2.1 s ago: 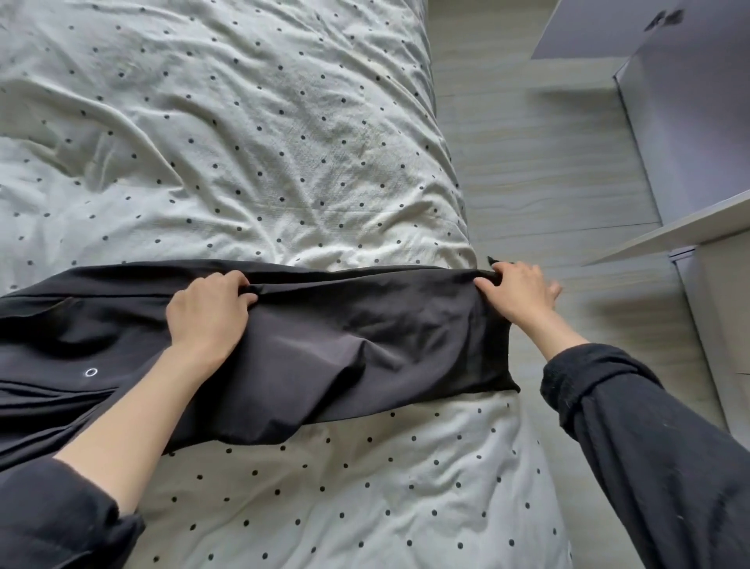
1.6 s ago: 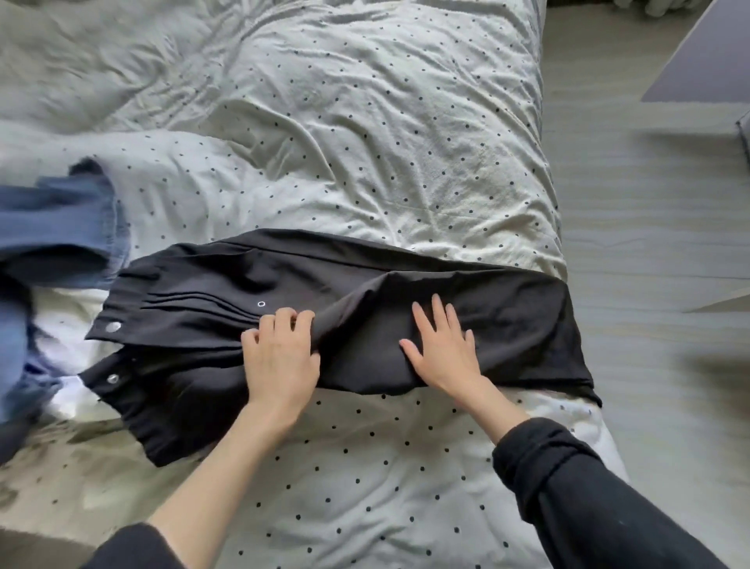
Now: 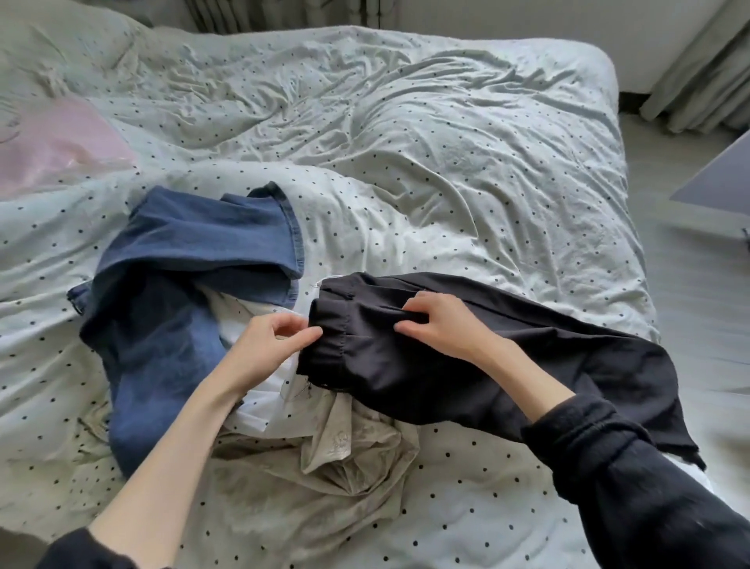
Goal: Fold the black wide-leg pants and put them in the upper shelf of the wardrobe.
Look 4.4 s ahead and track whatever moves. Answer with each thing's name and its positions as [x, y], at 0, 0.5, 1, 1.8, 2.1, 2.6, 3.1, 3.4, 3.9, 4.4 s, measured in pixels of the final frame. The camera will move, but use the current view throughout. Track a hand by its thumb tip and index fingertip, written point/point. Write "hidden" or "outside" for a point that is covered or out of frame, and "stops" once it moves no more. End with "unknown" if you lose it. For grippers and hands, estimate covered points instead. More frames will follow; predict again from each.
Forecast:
black wide-leg pants: [486, 370] [492, 365] [495, 327] [492, 349] [497, 353] [505, 356] [495, 358] [467, 340] [396, 335] [501, 340]
left hand: [321, 331]/[318, 331] [358, 331]/[360, 292] [325, 302]/[308, 328] [307, 293]/[303, 315] [306, 298]/[307, 328] [320, 305]/[324, 333] [335, 322]/[331, 321] [304, 275]/[303, 265] [186, 226]/[185, 194] [378, 323]/[388, 310]
right hand: [392, 322]/[400, 321] [434, 283]/[430, 289] [398, 262]/[405, 247] [374, 338]/[381, 306] [376, 343]/[384, 311] [383, 351]/[387, 316] [380, 356]/[381, 319] [353, 324]/[359, 275] [287, 291]/[286, 277] [426, 312]/[429, 314]

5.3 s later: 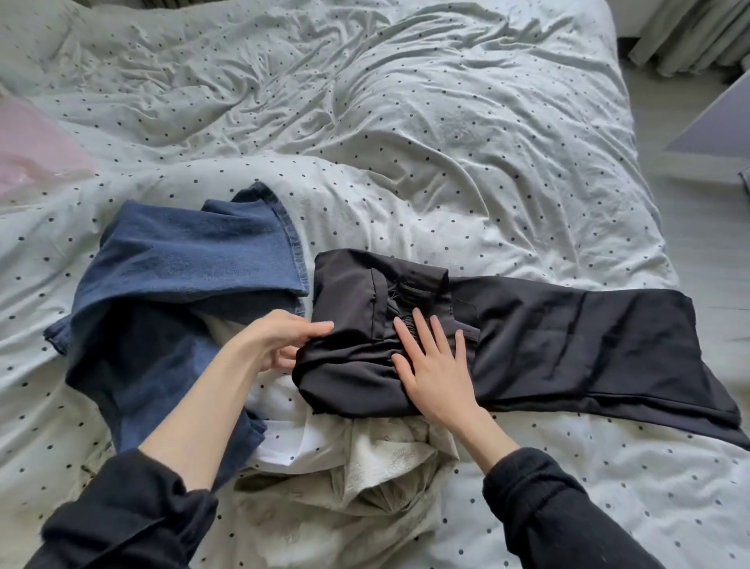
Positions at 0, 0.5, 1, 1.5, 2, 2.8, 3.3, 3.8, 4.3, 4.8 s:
black wide-leg pants: [492, 346] [536, 330] [601, 364] [574, 354] [602, 344] [593, 352] [576, 346] [577, 350] [533, 371] [529, 370]
left hand: [336, 327]/[328, 336] [455, 291]/[452, 281] [608, 330]/[604, 322] [532, 343]/[489, 329] [561, 333]/[550, 313] [651, 349]/[633, 317] [571, 351]/[553, 312] [545, 329]/[540, 329] [492, 354]/[479, 349] [484, 353]/[477, 346]
right hand: [397, 357]/[396, 315] [491, 310]/[469, 300] [641, 319]/[596, 329] [601, 343]/[618, 319] [559, 367]/[557, 319] [665, 354]/[638, 352] [580, 372]/[583, 342] [572, 373]/[579, 343] [605, 369]/[612, 362] [592, 367]/[582, 374]

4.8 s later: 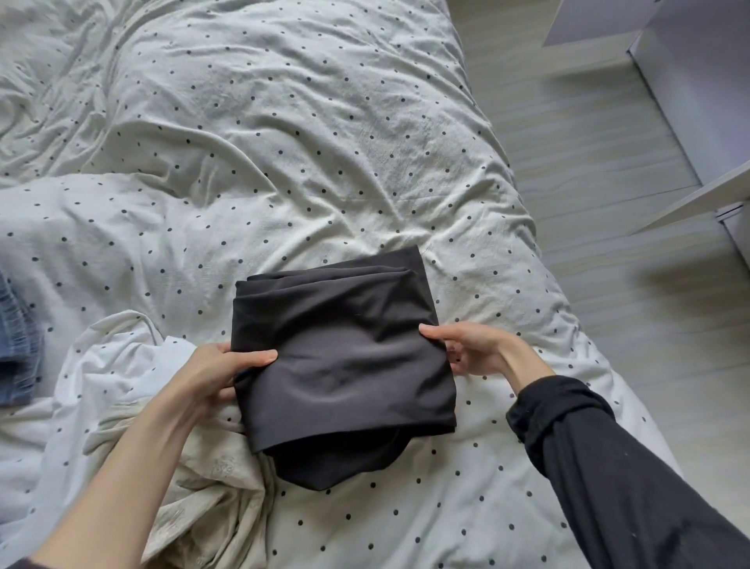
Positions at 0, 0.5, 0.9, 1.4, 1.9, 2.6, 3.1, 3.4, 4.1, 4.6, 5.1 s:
black wide-leg pants: [342, 358] [363, 382] [537, 510] outside outside outside hidden hidden hidden hidden hidden
left hand: [279, 357]/[271, 351] [282, 373]/[277, 363] [415, 464]/[407, 433] outside outside outside unknown
right hand: [416, 332]/[413, 341] [444, 345]/[442, 349] [692, 502]/[671, 479] outside outside outside unknown

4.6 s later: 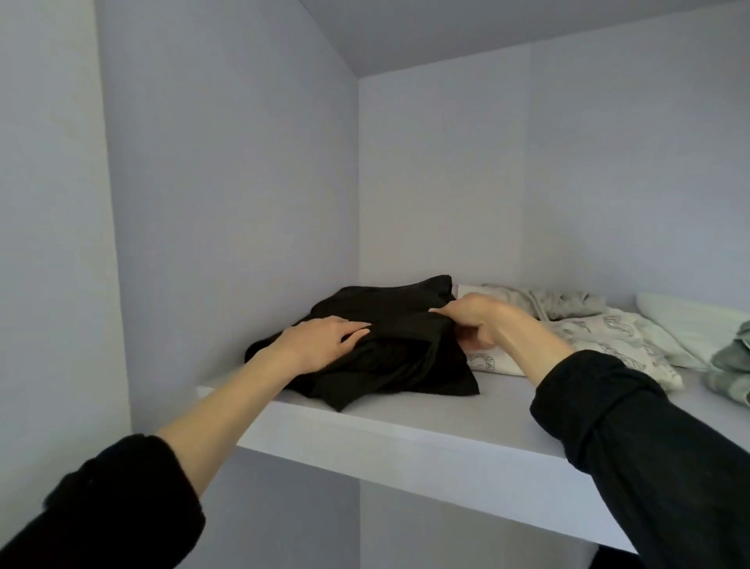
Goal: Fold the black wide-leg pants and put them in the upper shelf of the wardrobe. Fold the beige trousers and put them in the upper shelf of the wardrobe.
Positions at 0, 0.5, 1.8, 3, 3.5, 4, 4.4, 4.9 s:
left hand: [366, 330]/[372, 323] [342, 341]/[355, 327] unknown
right hand: [428, 315]/[428, 325] [388, 346]/[387, 327] unknown

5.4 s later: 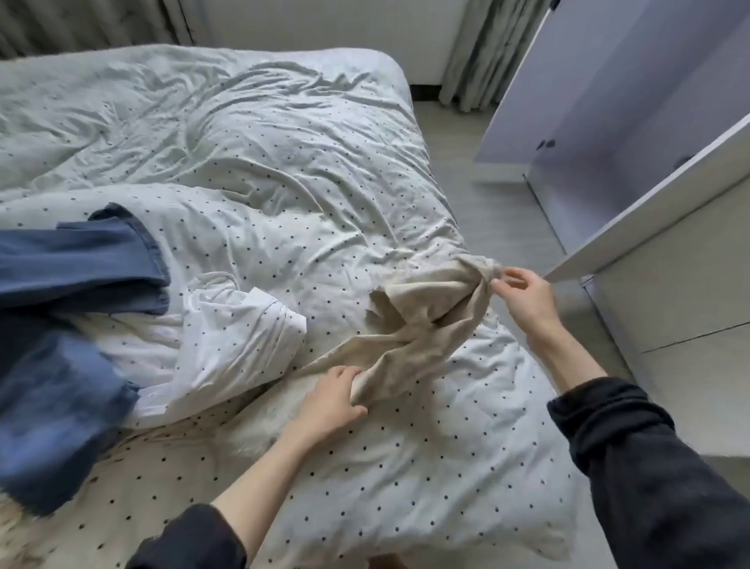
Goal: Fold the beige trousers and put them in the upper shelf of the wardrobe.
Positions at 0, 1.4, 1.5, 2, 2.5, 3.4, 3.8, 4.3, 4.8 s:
beige patterned trousers: [404, 328] [419, 362] [419, 362] [409, 357] [446, 243] [535, 243] [502, 244] [562, 214] [552, 202]
left hand: [365, 407]/[358, 364] [312, 396]/[310, 402] [307, 392]/[314, 387] [316, 375]/[313, 371] [512, 78]/[505, 68] [526, 127]/[531, 133] [606, 73]/[639, 62] outside outside
right hand: [491, 281]/[498, 271] [334, 411]/[323, 378] [335, 405]/[321, 376] [328, 388]/[324, 376] [500, 135]/[499, 106] [698, 123]/[687, 104] [687, 116]/[612, 168] outside [730, 179]/[746, 205]

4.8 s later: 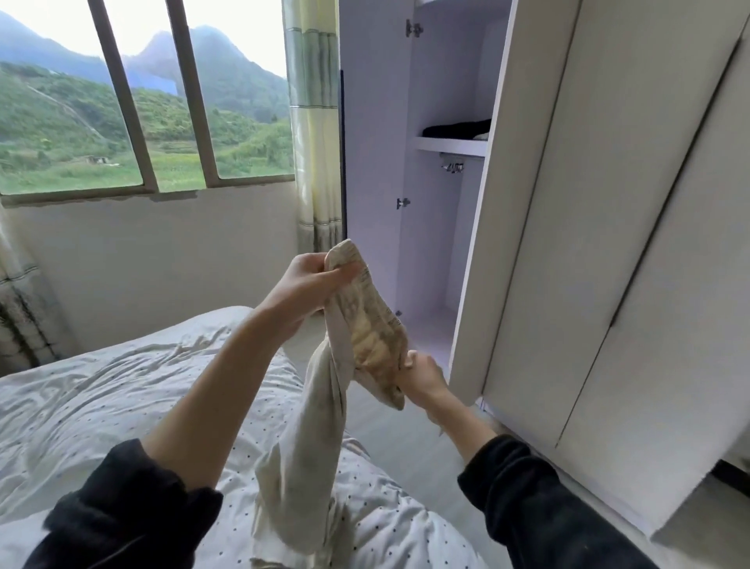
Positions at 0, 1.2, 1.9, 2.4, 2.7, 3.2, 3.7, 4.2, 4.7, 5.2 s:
beige patterned trousers: [322, 405] [607, 328] [577, 388] [530, 355] [417, 357] [197, 538] outside outside outside outside
left hand: [359, 265]/[357, 280] [546, 220]/[560, 206] [532, 258]/[531, 262] [451, 240]/[451, 230] [284, 249]/[290, 238] outside/[1, 502] outside outside outside [241, 496]/[230, 478]
right hand: [382, 366]/[392, 378] outside [732, 261]/[725, 266] [643, 225]/[637, 229] [415, 269]/[420, 268] outside outside outside [210, 549]/[211, 553] [312, 462]/[304, 458]

